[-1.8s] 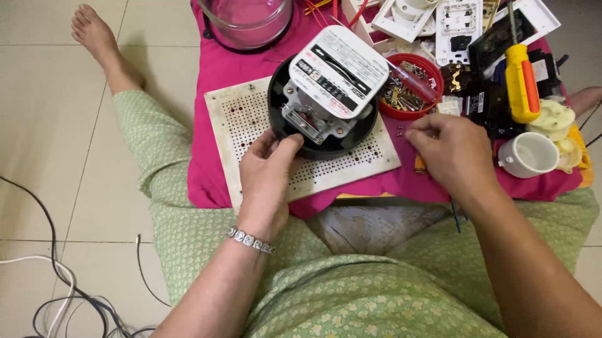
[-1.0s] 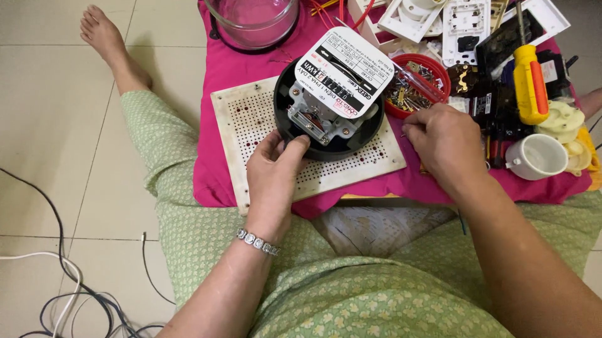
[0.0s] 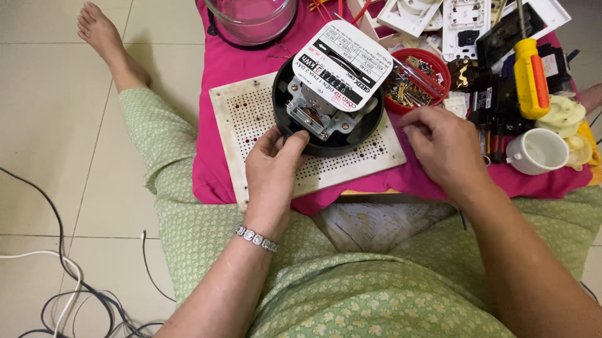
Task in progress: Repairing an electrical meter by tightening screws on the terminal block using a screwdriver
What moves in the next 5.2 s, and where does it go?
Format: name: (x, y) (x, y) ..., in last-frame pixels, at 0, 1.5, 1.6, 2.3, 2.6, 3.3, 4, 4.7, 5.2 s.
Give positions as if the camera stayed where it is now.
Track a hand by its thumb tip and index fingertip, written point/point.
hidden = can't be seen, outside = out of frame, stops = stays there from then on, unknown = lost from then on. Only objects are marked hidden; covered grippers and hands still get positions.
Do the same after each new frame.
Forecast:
long screwdriver with clear red handle: (401, 66) (413, 51) (439, 56) (469, 156) (487, 161) (492, 167) (490, 166) (488, 174) (486, 176)
right hand: (410, 132)/(401, 124) (419, 60)/(410, 40) (441, 63)/(430, 37) (451, 128)/(434, 106) (440, 132)/(426, 123) (448, 146)/(418, 130) (444, 142)/(417, 133) stops

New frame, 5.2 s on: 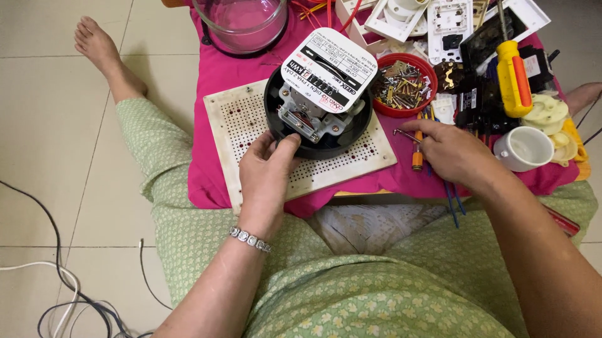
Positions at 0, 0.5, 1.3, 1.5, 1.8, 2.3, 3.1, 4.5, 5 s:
long screwdriver with clear red handle: (473, 174) (473, 175) (471, 167) (459, 154) (443, 124) (448, 146) (450, 111) (449, 93) (467, 107)
small silver screw: (395, 131) (396, 131) (408, 119) (412, 99) hidden hidden hidden hidden hidden
right hand: (429, 140)/(405, 131) (430, 147)/(421, 131) (438, 137)/(410, 118) (433, 112)/(411, 90) (417, 102)/(408, 83) (414, 115)/(405, 107) (400, 100)/(399, 99) (400, 111)/(394, 105) (416, 97)/(422, 102)

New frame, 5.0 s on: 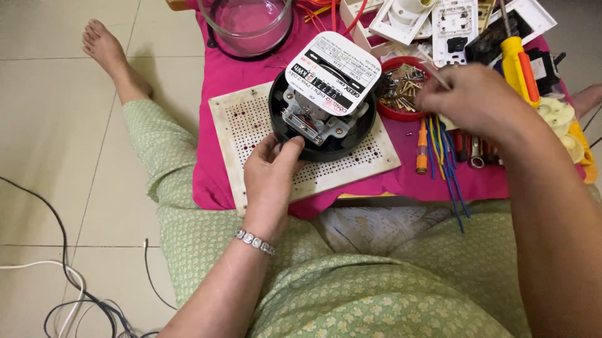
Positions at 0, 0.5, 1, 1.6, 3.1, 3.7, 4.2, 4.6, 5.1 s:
long screwdriver with clear red handle: (472, 111) (460, 158) (489, 186) (484, 185) (462, 175) (459, 150) (446, 146) (454, 163) (468, 183)
small silver screw: hidden hidden (400, 140) (400, 140) (370, 142) (415, 80) (408, 87) (409, 105) (402, 128)
right hand: (421, 101)/(426, 106) (403, 148)/(411, 139) (424, 151)/(420, 142) (420, 156)/(407, 142) (394, 155)/(373, 144) (430, 101)/(418, 79) (420, 109)/(412, 82) (423, 126)/(423, 120) (424, 150)/(427, 148)

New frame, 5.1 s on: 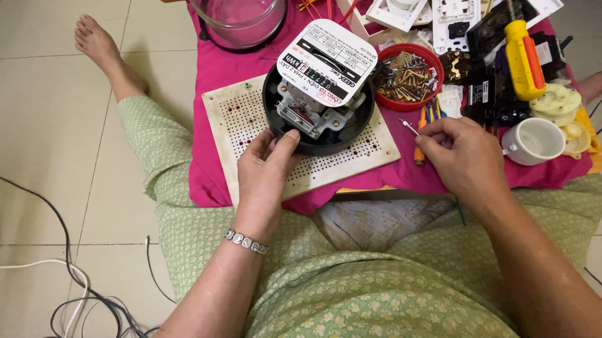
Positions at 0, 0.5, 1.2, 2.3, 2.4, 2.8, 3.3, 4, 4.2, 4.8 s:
long screwdriver with clear red handle: (470, 176) (471, 176) (472, 179) (473, 184) (474, 185) (479, 185) (488, 188) (437, 158) (432, 160) (403, 162)
small silver screw: (402, 120) (399, 124) (397, 127) (394, 135) (392, 135) (399, 123) (376, 139) (307, 136) (300, 135) (286, 133)
left hand: (289, 138)/(286, 128) (290, 138)/(286, 129) (291, 137)/(286, 129) (289, 140)/(286, 131) (288, 140)/(285, 132) (289, 140)/(285, 131) (289, 142)/(284, 132) (285, 143)/(279, 131) (285, 143)/(277, 130) (289, 146)/(273, 128)
right hand: (424, 142)/(427, 141) (427, 147)/(433, 146) (432, 152)/(435, 151) (475, 192)/(486, 192) (478, 192)/(489, 191) (488, 196)/(496, 196) (502, 201)/(499, 197) (447, 166)/(453, 170) (445, 168)/(444, 169) (410, 169)/(416, 171)

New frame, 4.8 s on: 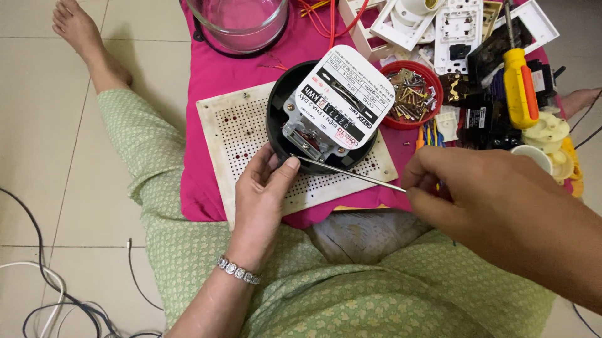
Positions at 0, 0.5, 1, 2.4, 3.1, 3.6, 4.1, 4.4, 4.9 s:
long screwdriver with clear red handle: (410, 192) (397, 190) (391, 190) (384, 177) (381, 180) (380, 178) (389, 171) (381, 170) (495, 162)
right hand: (418, 200)/(423, 202) (402, 199)/(410, 201) (399, 201)/(404, 198) (407, 197)/(391, 184) (408, 202)/(392, 192) (412, 214)/(381, 197) (417, 196)/(388, 173) (409, 198)/(384, 177) (555, 184)/(514, 148)

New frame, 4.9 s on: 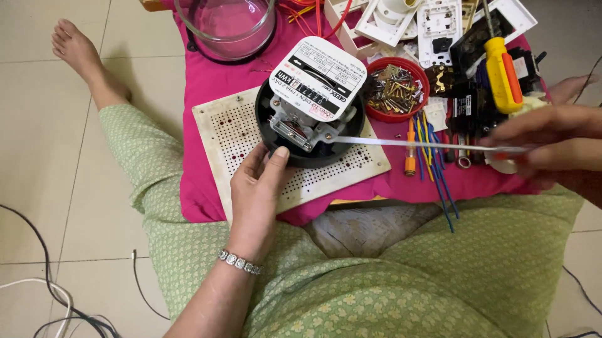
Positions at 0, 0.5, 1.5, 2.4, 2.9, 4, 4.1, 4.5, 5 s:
long screwdriver with clear red handle: (484, 148) (484, 185) (469, 178) (470, 155) (472, 164) (470, 163) (470, 162) (471, 166) (460, 186)
small silver screw: (398, 136) (398, 136) (398, 136) (398, 136) (398, 136) (398, 139) (398, 139) (400, 138) (374, 147)
right hand: (543, 166)/(501, 133) (508, 192)/(487, 179) (488, 186)/(472, 179) (485, 160)/(466, 149) (483, 167)/(463, 159) (484, 168)/(462, 158) (480, 167)/(462, 158) (485, 171)/(463, 159) (465, 192)/(440, 178)

